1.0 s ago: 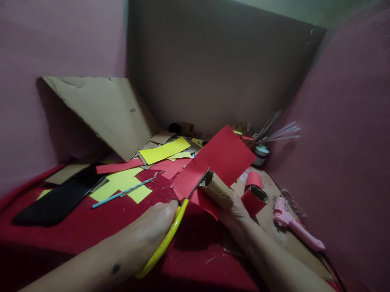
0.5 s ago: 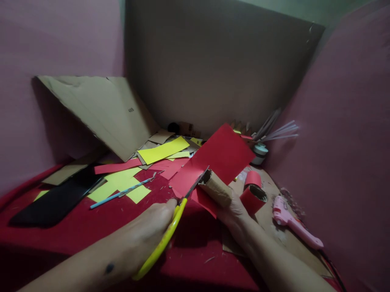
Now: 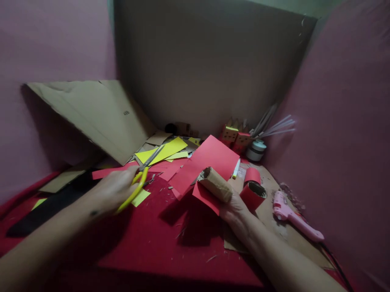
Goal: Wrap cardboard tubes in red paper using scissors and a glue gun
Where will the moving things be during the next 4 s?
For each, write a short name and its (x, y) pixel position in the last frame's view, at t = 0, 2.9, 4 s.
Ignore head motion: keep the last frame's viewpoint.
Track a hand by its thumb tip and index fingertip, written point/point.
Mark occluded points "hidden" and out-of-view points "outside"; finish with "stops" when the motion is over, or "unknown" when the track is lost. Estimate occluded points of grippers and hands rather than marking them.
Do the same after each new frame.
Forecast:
brown cardboard tube: (215, 185) (201, 189) (212, 182)
red paper sheet: (207, 165) (204, 169) (214, 176)

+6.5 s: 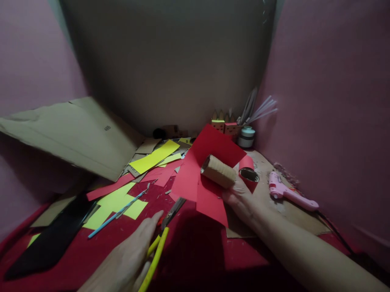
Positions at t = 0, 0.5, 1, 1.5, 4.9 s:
red and yellow handled scissors: (162, 232) (171, 229) (169, 239) (174, 236) hidden
red paper sheet: (208, 166) (210, 172) (207, 175) hidden hidden
left hand: (157, 251)/(163, 216) (184, 252)/(185, 232) (172, 219)/(176, 230) (181, 223)/(175, 234) unknown
right hand: (216, 167)/(210, 159) (220, 167)/(219, 162) (217, 170)/(218, 161) unknown

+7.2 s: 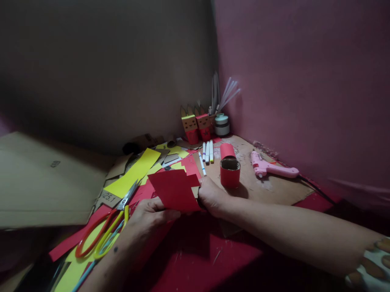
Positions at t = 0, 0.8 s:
brown cardboard tube: (193, 195) (182, 202)
red paper sheet: (176, 191) (180, 231)
left hand: (182, 214)/(188, 203) (169, 219)/(174, 213)
right hand: (183, 194)/(177, 183) (180, 188)/(174, 191)

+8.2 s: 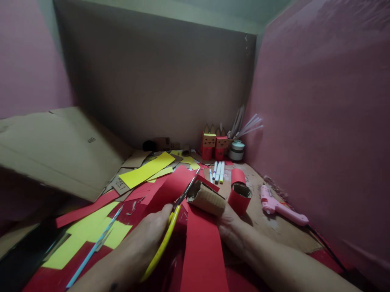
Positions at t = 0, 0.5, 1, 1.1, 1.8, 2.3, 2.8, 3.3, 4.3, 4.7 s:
red and yellow handled scissors: (175, 213) (148, 200) (128, 191) stops
brown cardboard tube: (206, 199) (208, 196) (208, 196) (208, 195) (208, 197) (191, 184) (190, 203) (200, 190) (198, 174) (192, 181)
red paper sheet: (201, 229) (203, 240) (192, 247) (192, 248) (194, 198) (186, 193) (180, 216) (176, 193) (194, 196) (190, 204)
right hand: (207, 197)/(212, 204) (204, 193)/(201, 195) (203, 189)/(199, 189) (205, 187)/(200, 188) (208, 188)/(202, 187) (199, 197)/(199, 174) (204, 208)/(191, 181) (196, 196)/(199, 197) (201, 186)/(196, 177) (195, 189)/(191, 181)

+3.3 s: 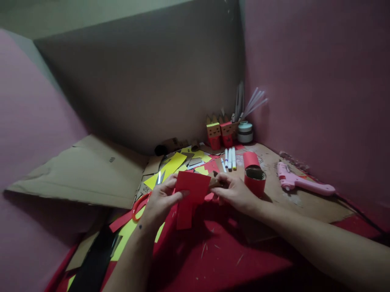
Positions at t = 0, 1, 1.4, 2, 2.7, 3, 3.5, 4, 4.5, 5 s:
brown cardboard tube: (212, 182) (206, 170) (202, 177) (196, 175) (198, 171) (200, 175) (199, 176) (199, 177) (197, 181) (195, 188)
red paper sheet: (191, 191) (207, 191) (206, 197) (203, 196) (203, 191) (204, 199) (206, 200) (206, 201) (206, 205) (206, 221)
left hand: (191, 192)/(194, 182) (198, 187)/(191, 180) (198, 188)/(202, 183) (193, 189)/(193, 177) (196, 189)/(196, 179) (198, 196)/(198, 182) (198, 195)/(202, 183) (198, 195)/(202, 178) (202, 199)/(202, 188) (201, 205)/(201, 193)
right hand: (210, 189)/(213, 189) (211, 181)/(205, 173) (206, 184)/(201, 177) (201, 185)/(199, 187) (212, 172)/(205, 173) (212, 170)/(207, 173) (209, 178)/(205, 173) (208, 183)/(205, 176) (204, 193)/(202, 197) (208, 204)/(207, 210)

